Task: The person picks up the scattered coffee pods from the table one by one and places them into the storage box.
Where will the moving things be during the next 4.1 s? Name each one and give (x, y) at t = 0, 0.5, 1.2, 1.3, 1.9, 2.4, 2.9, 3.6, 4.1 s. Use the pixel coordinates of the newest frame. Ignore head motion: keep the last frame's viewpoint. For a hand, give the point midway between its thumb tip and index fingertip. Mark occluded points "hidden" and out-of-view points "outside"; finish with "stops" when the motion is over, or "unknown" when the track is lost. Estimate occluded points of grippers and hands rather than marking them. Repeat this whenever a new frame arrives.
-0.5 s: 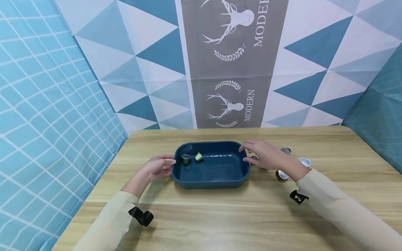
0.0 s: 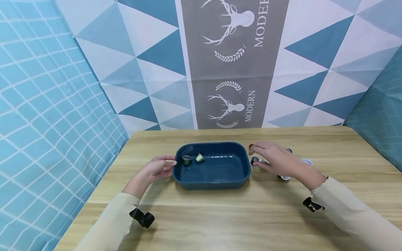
brown coffee pod with silver lid: (285, 177) (285, 177) (285, 177) (285, 177) (282, 174) (282, 172) (279, 170) (272, 164) (266, 160)
right hand: (249, 161) (259, 163) (270, 170) (271, 171) (278, 178) (278, 176) (275, 174) (268, 168) (261, 164)

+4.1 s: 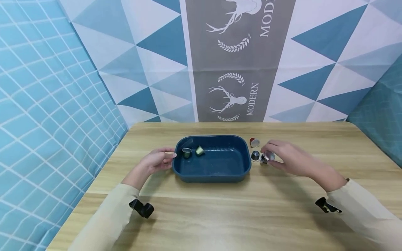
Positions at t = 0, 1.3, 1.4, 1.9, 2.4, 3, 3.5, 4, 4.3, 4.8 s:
brown coffee pod with silver lid: (269, 155) (259, 150) (257, 149) (252, 147) (247, 145) (232, 142) (226, 140) (220, 139) (215, 140) (208, 144)
right hand: (263, 160) (252, 154) (250, 153) (245, 151) (240, 152) (225, 148) (220, 146) (214, 143) (209, 144) (204, 148)

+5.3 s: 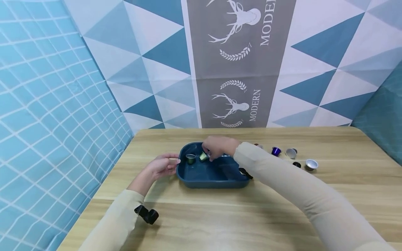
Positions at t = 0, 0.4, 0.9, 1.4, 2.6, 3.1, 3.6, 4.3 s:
right hand: (206, 158) (204, 157) (203, 158) (206, 155) (231, 153) (243, 153) (253, 155) (261, 164)

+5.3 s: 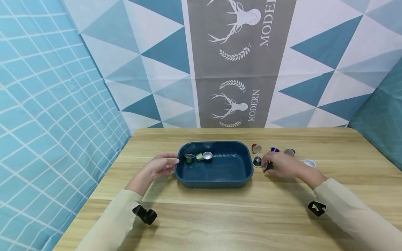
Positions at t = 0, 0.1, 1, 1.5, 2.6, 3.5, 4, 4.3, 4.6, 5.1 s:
dark gray coffee pod: (268, 166) (268, 165) (270, 166) (269, 165) (269, 159) (259, 153) (251, 151) (248, 150) (246, 147) (241, 145)
right hand: (261, 171) (262, 171) (264, 171) (263, 169) (262, 162) (252, 156) (245, 154) (241, 154) (239, 151) (234, 148)

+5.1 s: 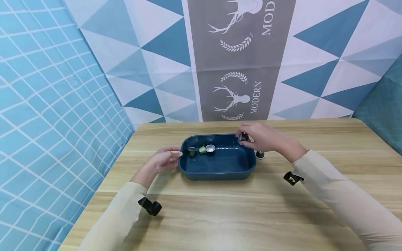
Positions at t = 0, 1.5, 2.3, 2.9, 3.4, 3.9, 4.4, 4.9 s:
dark gray coffee pod: (243, 138) (226, 133) (218, 135) (216, 140) hidden hidden hidden (218, 150)
right hand: (236, 141) (219, 138) (211, 140) (211, 144) (214, 149) (214, 150) (212, 149) (211, 146)

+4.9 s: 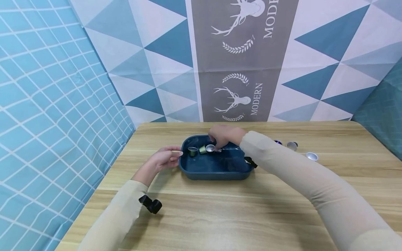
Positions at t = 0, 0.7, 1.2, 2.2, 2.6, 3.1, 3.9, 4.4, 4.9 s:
right hand: (211, 146) (218, 146) (224, 146) (251, 147) (261, 147) (274, 150) (286, 158) (289, 163) (286, 165)

